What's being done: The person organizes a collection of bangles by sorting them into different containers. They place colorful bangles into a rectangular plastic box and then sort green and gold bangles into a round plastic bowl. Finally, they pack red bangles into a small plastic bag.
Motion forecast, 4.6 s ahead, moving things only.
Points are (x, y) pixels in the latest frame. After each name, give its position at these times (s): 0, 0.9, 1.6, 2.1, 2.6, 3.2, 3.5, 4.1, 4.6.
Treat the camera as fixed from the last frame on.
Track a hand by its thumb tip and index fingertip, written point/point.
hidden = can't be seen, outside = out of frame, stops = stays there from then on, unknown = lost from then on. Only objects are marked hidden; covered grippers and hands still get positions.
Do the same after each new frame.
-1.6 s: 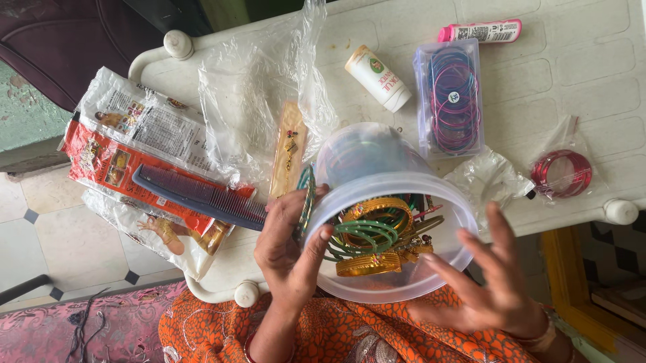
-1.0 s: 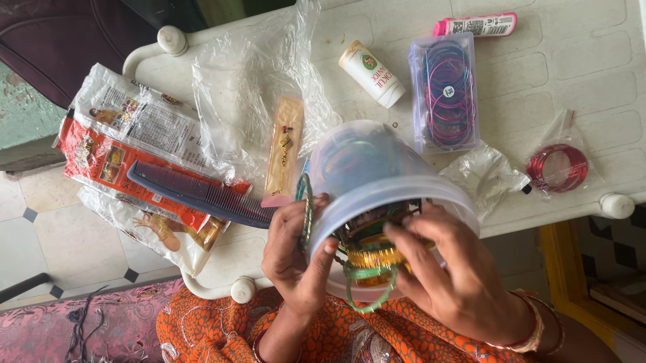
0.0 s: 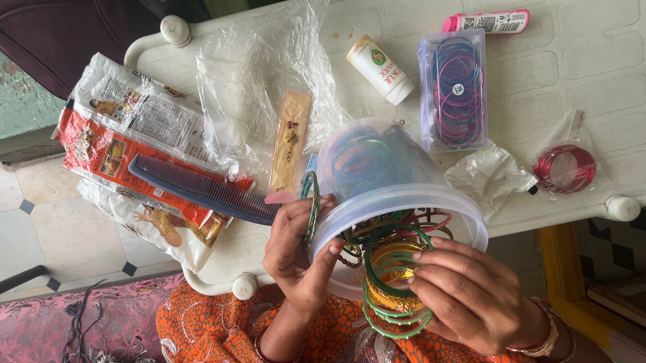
round translucent plastic bowl: (394, 210) (392, 204) (393, 157) (416, 146) stops
pair of dark green patterned bangles: (310, 208) (300, 185) (297, 246) (367, 268) (375, 270) (390, 282) (422, 267) (409, 277) (518, 211)
bunch of gold and green bangles: (396, 282) (404, 164) stops
left hand: (342, 240)/(324, 206) (328, 201)/(312, 171) (262, 277)/(316, 229) (296, 249)/(391, 248) (320, 242)/(407, 254) (378, 258)/(422, 271) (359, 268)/(377, 267) (414, 307)/(406, 251) (448, 359)/(472, 335)
right hand: (411, 308)/(417, 274) (431, 258)/(441, 235) (419, 225)/(417, 219) (426, 225)/(427, 214) (409, 307)/(410, 239) (402, 321)/(374, 259) (446, 256)/(393, 257) (428, 274)/(398, 266) (486, 260)/(518, 168)

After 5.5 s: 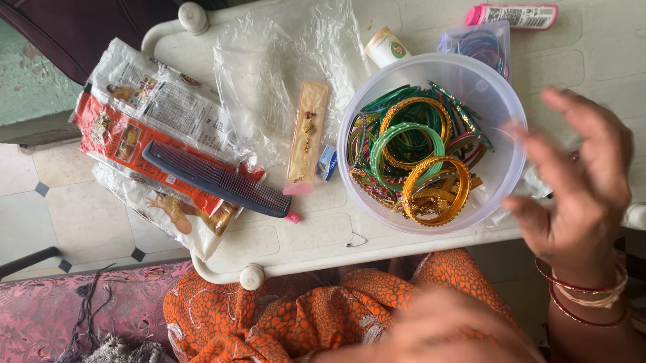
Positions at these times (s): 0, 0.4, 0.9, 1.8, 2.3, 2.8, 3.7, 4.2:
round translucent plastic bowl: (432, 143) (406, 163) (372, 208) (378, 182) (355, 158) stops
set of red bangles: (585, 174) (585, 174) (585, 174) (583, 170) (602, 192) (454, 249) (442, 219) (434, 224)
small clear zip bag: (578, 163) (578, 163) (578, 163) (589, 156) (610, 161) (443, 231) (439, 223) (441, 234)
left hand: (462, 317)/(493, 311) (350, 206)/(315, 164) (314, 243)/(287, 200) (326, 221)/(295, 187) (295, 205)/(276, 176) (428, 260)/(434, 249) (413, 246)/(404, 223) (419, 238)/(417, 234)
right hand: (499, 194)/(518, 117) (473, 196)/(500, 132) (476, 166)/(506, 128) (577, 179)/(626, 162) (605, 199)/(631, 186) (435, 281)/(434, 270) (461, 243)/(472, 244) (422, 262)/(448, 254)

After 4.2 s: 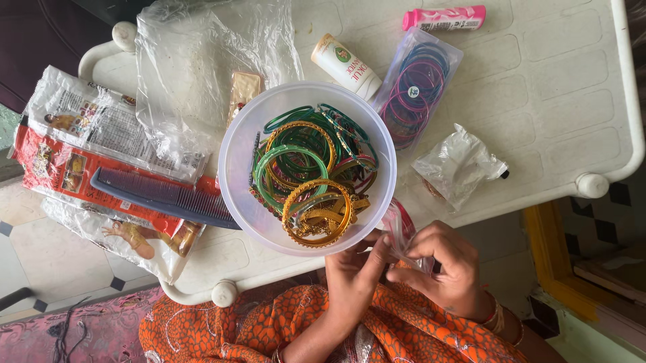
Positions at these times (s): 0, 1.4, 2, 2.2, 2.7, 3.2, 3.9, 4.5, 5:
round translucent plastic bowl: (307, 168) (307, 168) (307, 168) (307, 168) (307, 168) (306, 169) (273, 126) stops
set of red bangles: (400, 226) (407, 226) (399, 246) (406, 244) (437, 227) (511, 192) (409, 206) (374, 228) (380, 224)
small clear zip bag: (406, 238) (421, 243) (433, 248) (435, 240) (425, 233) (345, 200) stops
left hand: (388, 241)/(387, 237) (438, 299)/(441, 281) (374, 257)/(382, 249) (377, 253)/(385, 245) (359, 239)/(358, 227) (348, 235)/(346, 225) (316, 228)/(306, 232) (384, 251)/(382, 239) (378, 249)/(380, 237)
right hand: (392, 267)/(416, 255) (416, 256)/(417, 210) (428, 257)/(419, 222) (418, 245)/(423, 215) (465, 230)/(461, 204) (519, 201)/(514, 209) (423, 236)/(408, 223) (384, 257)/(379, 247) (393, 251)/(388, 238)

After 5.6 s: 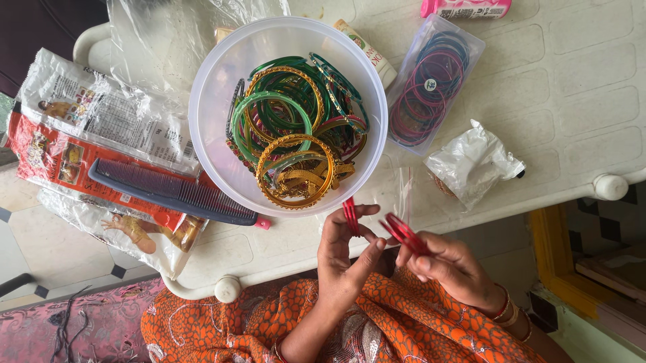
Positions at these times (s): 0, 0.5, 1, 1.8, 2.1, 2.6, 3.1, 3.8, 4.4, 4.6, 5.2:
set of red bangles: (389, 228) (379, 235) (390, 240) (380, 239) (408, 218) (422, 230) (430, 237) (427, 241) (410, 239) (399, 227) (397, 228)
left hand: (382, 244)/(363, 217) (380, 252)/(374, 247) (384, 263)/(379, 249) (357, 239)/(362, 232) (339, 230)/(354, 240) (382, 260)/(397, 262) (390, 270)/(405, 264) (388, 275)/(400, 282) (366, 244)/(384, 249) (349, 232)/(362, 235) (326, 220)/(393, 210)
right hand: (421, 261)/(403, 260) (412, 270)/(393, 278) (413, 264)/(405, 259) (416, 254)/(411, 242) (475, 230)/(440, 203) (417, 240)/(419, 222) (423, 249)/(430, 237) (420, 252)/(433, 250) (422, 251)/(413, 240) (430, 232)/(412, 214) (415, 241)/(420, 233)

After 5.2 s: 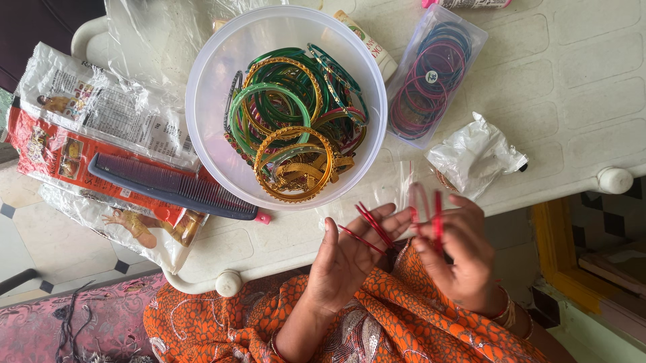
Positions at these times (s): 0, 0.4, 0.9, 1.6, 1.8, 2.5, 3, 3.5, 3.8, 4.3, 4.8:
set of red bangles: (398, 224) (377, 224) (392, 261) (390, 248) (396, 246) (380, 251) (393, 251) (417, 251) (404, 255) (383, 236) (382, 241)
left hand: (326, 216)/(393, 206) (321, 216)/(395, 209) (356, 232)/(414, 251) (368, 235)/(397, 242) (376, 259)/(369, 207) (373, 269)/(396, 224) (400, 276)/(376, 208) (422, 298)/(405, 220) (412, 273)/(400, 223) (392, 253)/(380, 208) (398, 269)/(377, 205)
right hand: (416, 237)/(421, 229) (406, 245)/(415, 219) (403, 309)/(375, 233) (386, 278)/(379, 215) (384, 279)/(392, 208) (376, 302)/(403, 193) (380, 275)/(383, 222) (431, 245)/(394, 221) (425, 246)/(377, 234) (401, 260)/(389, 256) (395, 275)/(385, 244)

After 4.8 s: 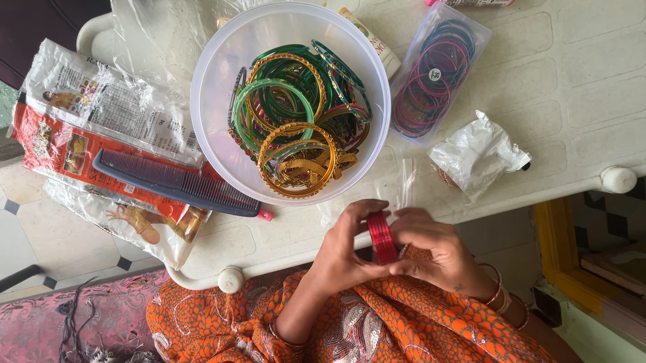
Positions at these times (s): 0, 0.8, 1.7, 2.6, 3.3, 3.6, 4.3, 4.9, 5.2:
set of red bangles: (382, 238) (410, 224) (391, 250) (377, 288) (377, 286) (383, 286) (388, 295) (394, 262) (485, 207)
left hand: (398, 266)/(376, 202) (359, 234)/(375, 203) (399, 271)/(414, 263) (384, 270)/(387, 260) (401, 291)/(408, 278) (386, 288)/(394, 275) (374, 307)/(384, 293) (371, 288)/(382, 269) (402, 229)/(390, 208)
right hand: (394, 272)/(385, 242) (399, 260)/(404, 189) (390, 291)/(372, 218) (364, 307)/(353, 251) (359, 317)/(352, 254) (369, 311)/(356, 250) (377, 323)/(358, 259) (378, 290)/(380, 228) (454, 230)/(497, 173)

